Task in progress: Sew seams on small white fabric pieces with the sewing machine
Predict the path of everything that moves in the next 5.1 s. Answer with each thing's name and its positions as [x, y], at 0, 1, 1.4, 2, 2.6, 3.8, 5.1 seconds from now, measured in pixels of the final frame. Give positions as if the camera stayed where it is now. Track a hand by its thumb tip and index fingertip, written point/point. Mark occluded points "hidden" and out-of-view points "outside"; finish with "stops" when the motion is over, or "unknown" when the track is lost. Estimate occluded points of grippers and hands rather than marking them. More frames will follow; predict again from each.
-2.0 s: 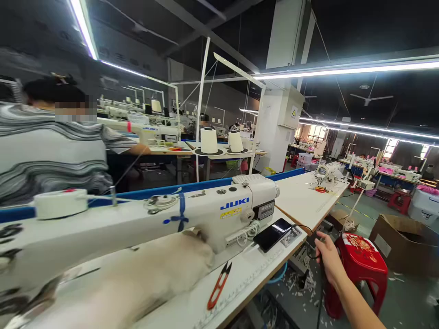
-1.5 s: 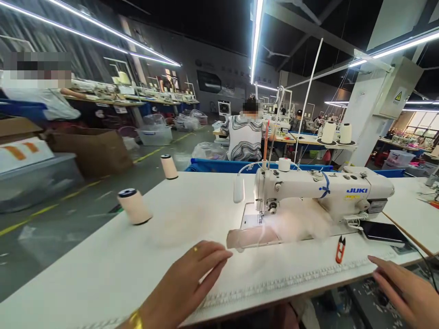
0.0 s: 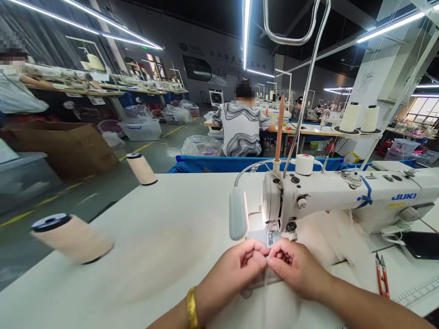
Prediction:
small sheer white fabric piece: [268, 271] [267, 275] [268, 274] [269, 277] [269, 277] [272, 275] [274, 260]
left hand: [272, 260]/[263, 263] [271, 263]/[260, 270] [270, 262]/[259, 269] [273, 265]/[267, 271] [270, 262]/[259, 276] [270, 262]/[259, 282] [265, 263]/[274, 256]
right hand: [267, 262]/[269, 266] [272, 263]/[273, 269] [270, 265]/[273, 271] [272, 268]/[275, 271] [271, 267]/[274, 269] [274, 265]/[277, 271] [283, 252]/[276, 255]

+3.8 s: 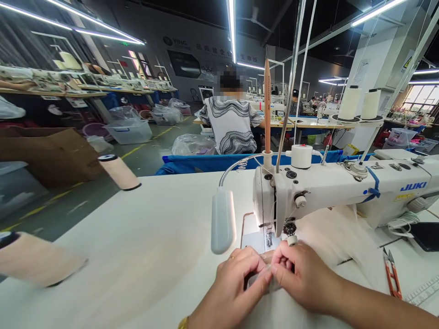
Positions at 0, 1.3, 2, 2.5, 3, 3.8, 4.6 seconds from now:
small sheer white fabric piece: [272, 280] [274, 262] [275, 260] [271, 267] [269, 250] [272, 275] [271, 262]
left hand: [269, 266]/[258, 289] [264, 267]/[273, 258] [266, 266]/[273, 256] [254, 327]/[266, 290] [256, 259]/[260, 267] [259, 278]/[270, 298] [256, 261]/[266, 272]
right hand: [274, 268]/[278, 275] [283, 253]/[277, 256] [284, 251]/[277, 253] [276, 308]/[279, 285] [281, 247]/[280, 256] [282, 281]/[288, 291] [285, 263]/[285, 268]

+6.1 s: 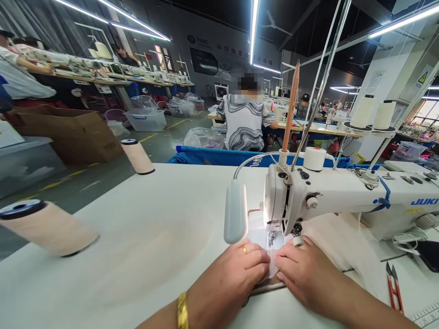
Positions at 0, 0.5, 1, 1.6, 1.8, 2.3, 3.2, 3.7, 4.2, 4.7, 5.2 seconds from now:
small sheer white fabric piece: [272, 256] [271, 253] [269, 247] [267, 259] [271, 263] [272, 261] [272, 256] [269, 250] [266, 240] [264, 240] [249, 264]
left hand: [259, 265]/[267, 283] [256, 262]/[271, 268] [258, 253]/[268, 263] [262, 277]/[250, 281] [263, 282]/[264, 284] [263, 270]/[270, 280] [264, 266]/[270, 277] [258, 268]/[266, 285] [259, 252]/[269, 266] [258, 255]/[260, 245] [243, 249]/[247, 259]
right hand: [279, 272]/[283, 277] [281, 265]/[283, 273] [282, 260]/[279, 263] [282, 272]/[273, 277] [282, 278]/[277, 281] [284, 278]/[280, 282] [288, 269]/[282, 275] [287, 272]/[283, 281] [290, 260]/[276, 252] [291, 259]/[275, 253] [262, 293]/[246, 280]

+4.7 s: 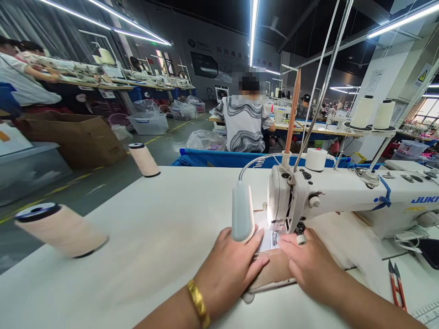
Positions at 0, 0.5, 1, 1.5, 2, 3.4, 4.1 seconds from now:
small sheer white fabric piece: [268, 239] [254, 262] [260, 273] [270, 271] [270, 266] [275, 275] [275, 274]
left hand: [263, 254]/[264, 244] [248, 248]/[252, 257] [234, 271]/[239, 273] [267, 263]/[258, 268] [275, 262]/[270, 279] unknown
right hand: [294, 258]/[279, 251] [267, 290]/[251, 277] [283, 293]/[278, 301] [278, 273]/[283, 272] [274, 269]/[275, 263] [282, 267]/[285, 273] [283, 258]/[280, 264]

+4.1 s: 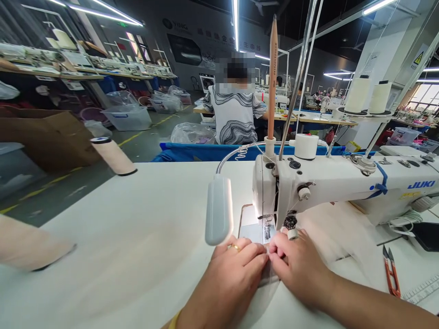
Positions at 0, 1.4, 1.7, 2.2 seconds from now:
small sheer white fabric piece: [268, 270] [267, 263] [265, 259] [263, 255]
left hand: [260, 258]/[266, 271] [261, 259]/[261, 261] [263, 273]/[257, 265] [247, 262]/[253, 271]
right hand: [277, 252]/[274, 259] [285, 251]/[270, 247] [280, 256]/[271, 263] [276, 260]/[279, 273]

